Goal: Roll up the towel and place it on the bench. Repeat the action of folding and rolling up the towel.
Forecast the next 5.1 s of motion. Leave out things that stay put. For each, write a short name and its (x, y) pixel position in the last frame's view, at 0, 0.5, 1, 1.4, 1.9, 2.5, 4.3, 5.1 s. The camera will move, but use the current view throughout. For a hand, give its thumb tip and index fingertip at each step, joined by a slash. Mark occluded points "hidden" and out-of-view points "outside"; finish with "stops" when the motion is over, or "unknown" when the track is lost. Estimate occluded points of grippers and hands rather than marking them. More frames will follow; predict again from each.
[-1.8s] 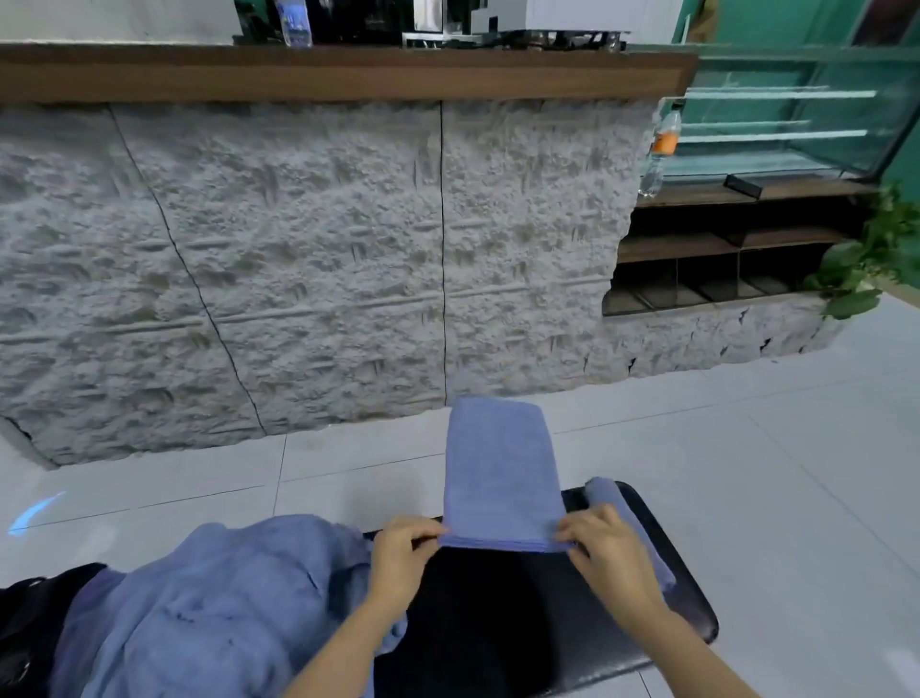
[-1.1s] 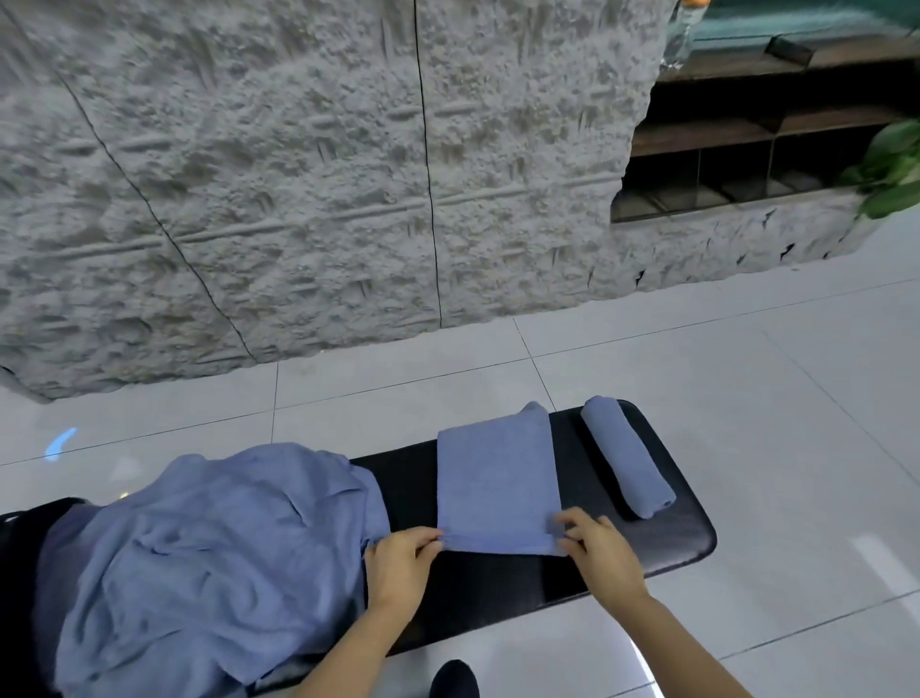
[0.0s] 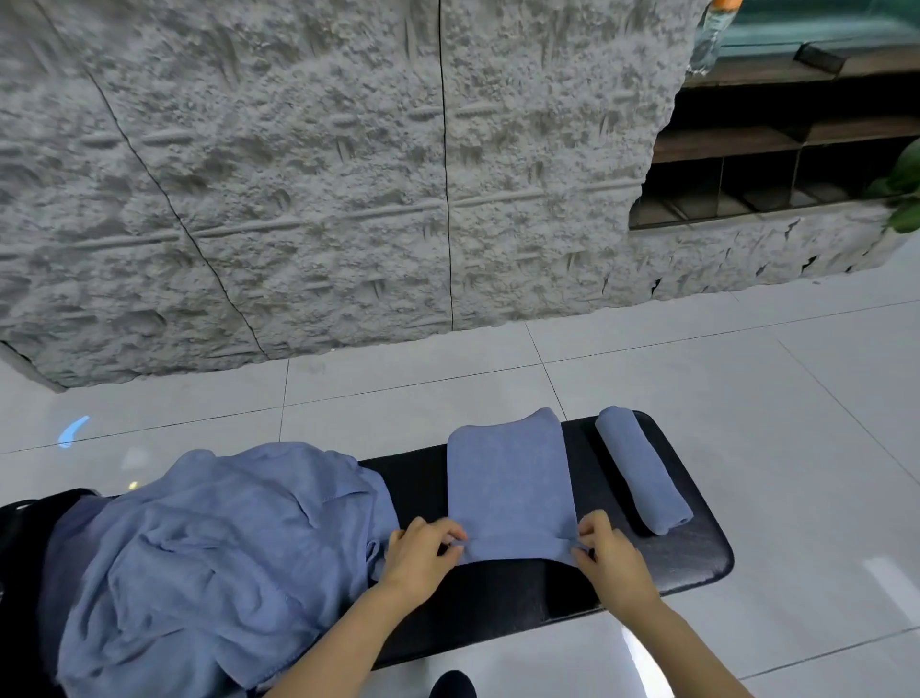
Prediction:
blue towel: (510, 489) (510, 484) (507, 495) (506, 488) (508, 507) (507, 494) (572, 476) (605, 482)
left hand: (458, 536)/(466, 528) (460, 579)/(468, 546) (454, 528)/(453, 522) (465, 590)/(467, 554) (460, 527)/(467, 517) (464, 570)/(474, 524) (592, 492)/(565, 437) (604, 482)/(598, 443)
right hand: (574, 543)/(582, 536) (576, 576)/(569, 546) (566, 542)/(563, 535) (562, 574)/(557, 539) (559, 552)/(545, 518) (569, 573)/(549, 526) (632, 477)/(636, 439) (605, 470)/(628, 440)

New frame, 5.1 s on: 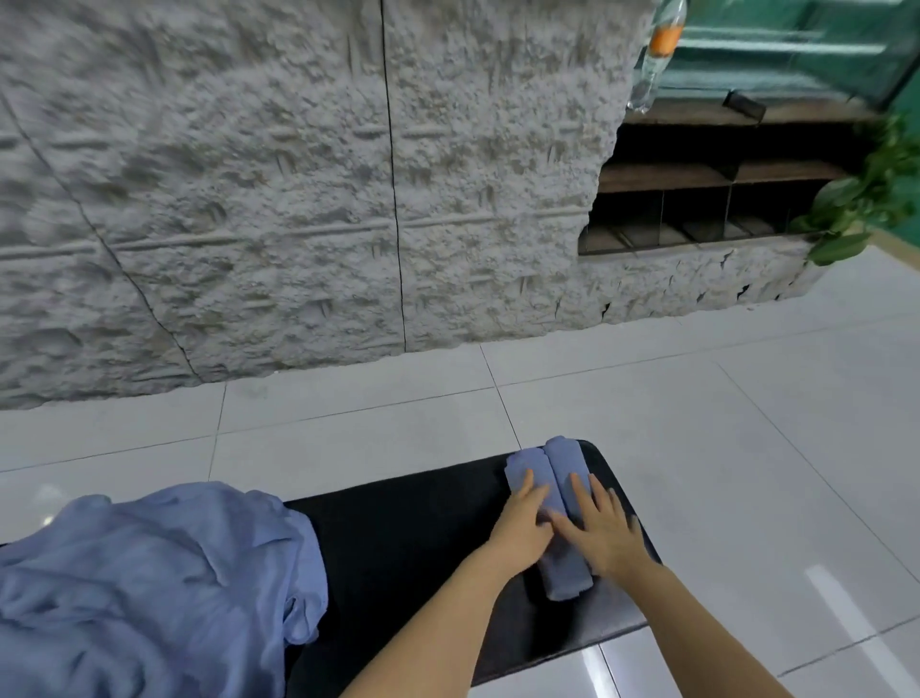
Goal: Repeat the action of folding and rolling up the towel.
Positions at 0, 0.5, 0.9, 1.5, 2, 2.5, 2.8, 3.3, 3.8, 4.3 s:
blue towel: (546, 521) (522, 572) stops
blue towel: (151, 597) (151, 597) (149, 625) (89, 647) (60, 565) (103, 602) (94, 659) (128, 638) (162, 627) (103, 693)
left hand: (546, 520)/(541, 477) (304, 559)/(331, 537) (20, 630)/(51, 615) outside outside outside outside outside outside outside
right hand: (546, 508)/(571, 473) (420, 529)/(443, 464) (138, 641)/(151, 581) (29, 565)/(9, 578) (13, 489)/(50, 519) outside outside unknown

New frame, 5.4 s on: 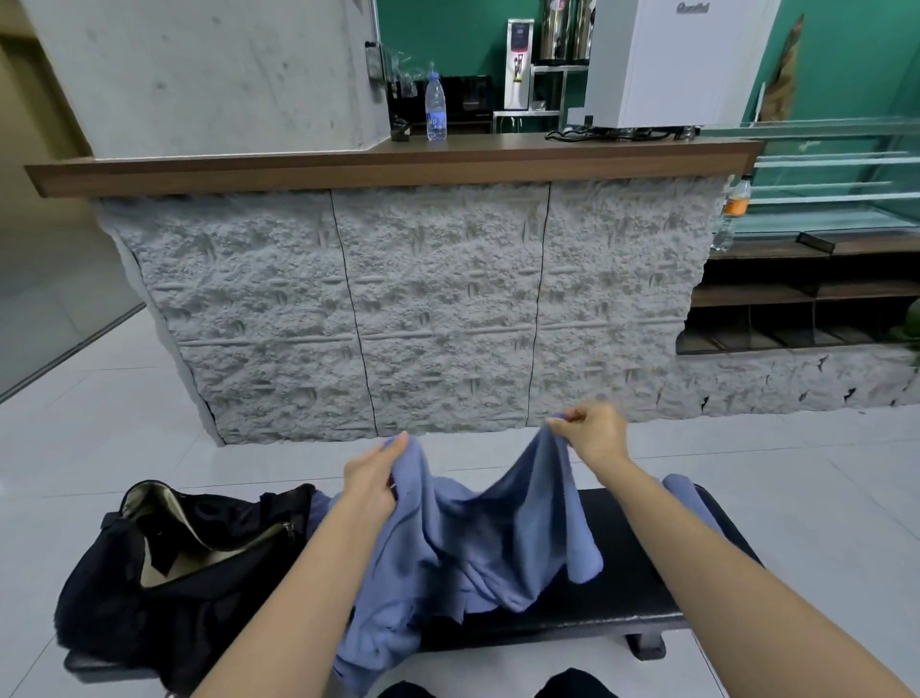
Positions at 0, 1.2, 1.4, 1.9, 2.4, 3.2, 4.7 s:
blue towel: (482, 533) (471, 511) (463, 502) (446, 472) (435, 466) (484, 448) (492, 484)
left hand: (410, 439)/(411, 447) (465, 391)/(479, 386) (435, 367)/(447, 360) (387, 342)/(395, 338) (342, 352)/(349, 345) (357, 379)/(359, 373) (483, 400)/(495, 390)
right hand: (551, 420)/(563, 435) (485, 441)/(492, 433) (489, 468)/(513, 461) (535, 538)/(550, 524) (554, 497)/(574, 491) (613, 398)/(619, 391) (540, 442)/(540, 420)

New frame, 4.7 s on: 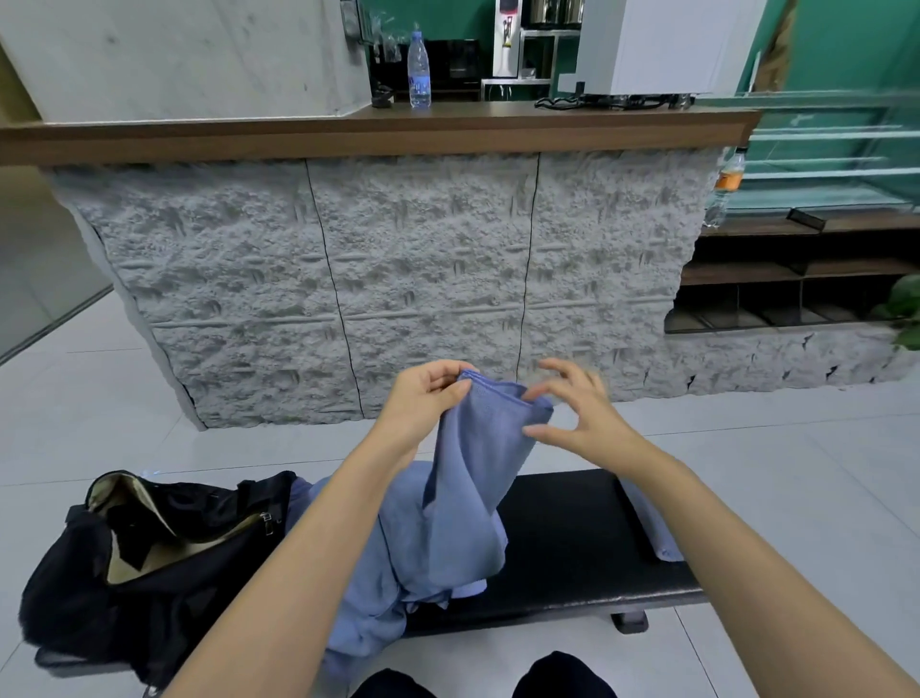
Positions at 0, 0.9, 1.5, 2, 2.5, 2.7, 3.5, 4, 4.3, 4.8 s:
blue towel: (474, 475) (543, 468) (585, 505) (576, 398) (560, 506) stops
left hand: (466, 386)/(478, 376) (491, 381)/(500, 372) (521, 422)/(524, 420) (524, 416)/(529, 409) (517, 559)/(521, 551) (517, 533)/(521, 530) (500, 567)/(523, 551) (520, 528)/(525, 525) (521, 555)/(524, 546) (532, 534)/(534, 536)
right hand: (525, 430)/(525, 406) (618, 396)/(622, 403) (640, 435)/(637, 426) (626, 413)/(628, 411) (614, 600)/(612, 585) (614, 555)/(613, 556) (623, 586)/(602, 560) (605, 543)/(600, 541) (613, 578)/(601, 557) (610, 543)/(607, 538)

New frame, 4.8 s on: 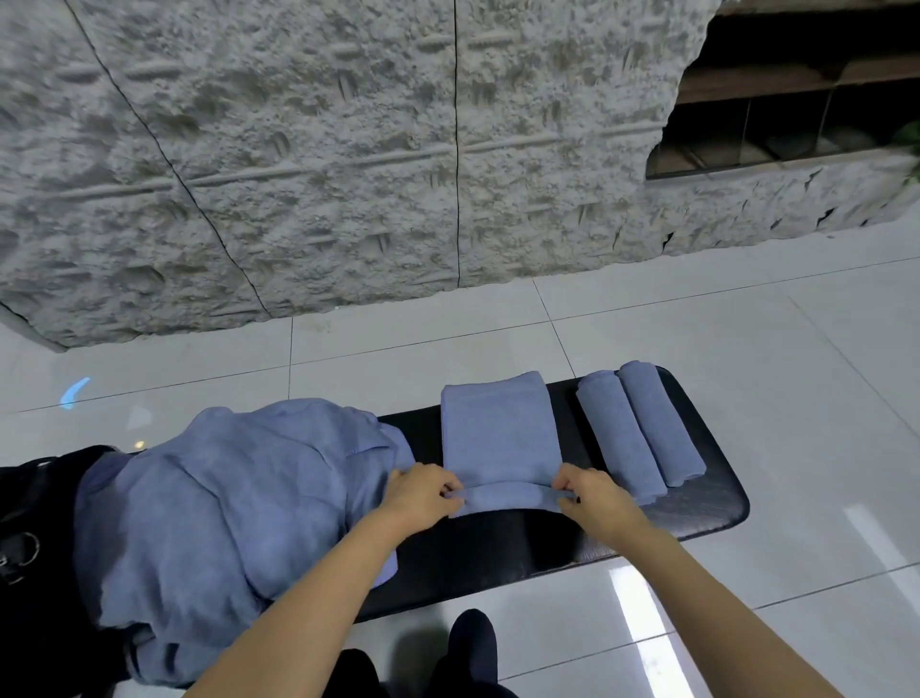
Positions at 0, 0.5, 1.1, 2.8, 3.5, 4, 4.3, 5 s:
blue towel: (499, 445) (500, 436) (498, 443) (540, 452) (581, 448) (585, 441) (591, 429) (591, 429)
blue towel: (237, 518) (237, 518) (237, 518) (237, 518) (237, 518) (237, 518) (237, 518) (242, 475)
left hand: (458, 492)/(462, 491) (467, 522)/(466, 491) (456, 459)/(461, 445) (558, 444)/(543, 400) (605, 430)/(579, 411) (594, 442)/(591, 440) (462, 442)/(472, 428) (220, 495)/(217, 493)
right hand: (562, 494)/(558, 486) (561, 517)/(548, 485) (557, 472)/(549, 455) (571, 487)/(575, 465) (640, 427)/(652, 418) (598, 446)/(644, 397) (565, 431)/(590, 402) (308, 426)/(298, 401)

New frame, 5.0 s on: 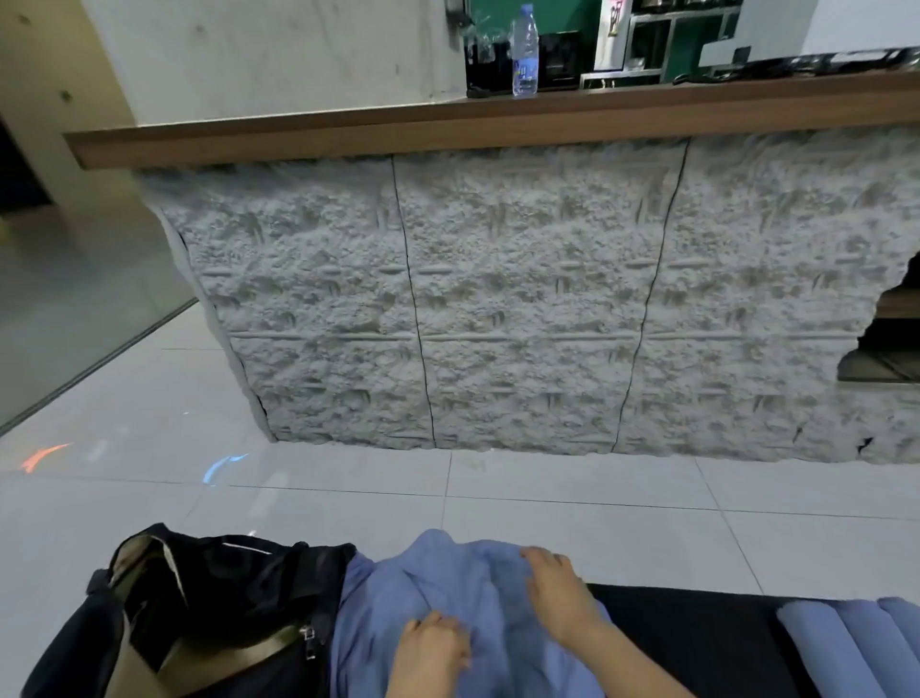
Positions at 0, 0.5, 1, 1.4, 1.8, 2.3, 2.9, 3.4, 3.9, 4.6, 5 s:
blue towel: (474, 612) (484, 633) (561, 640) (609, 631) outside outside outside (669, 657) outside outside outside
left hand: (471, 629)/(463, 625) (487, 605)/(478, 598) (484, 514)/(505, 507) (421, 449)/(449, 436) (649, 503)/(677, 512) (676, 535)/(671, 523) (500, 593)/(497, 590) (392, 577)/(416, 590) (517, 531)/(516, 532) (635, 540)/(655, 552) (666, 542)/(695, 559)
right hand: (537, 577)/(523, 548) (487, 552)/(494, 570) (599, 478)/(605, 489) (858, 530)/(916, 569) (697, 532)/(695, 529) (692, 549)/(694, 539) outside outside (758, 540)/(783, 557) (693, 540)/(708, 552) (667, 538)/(690, 567)

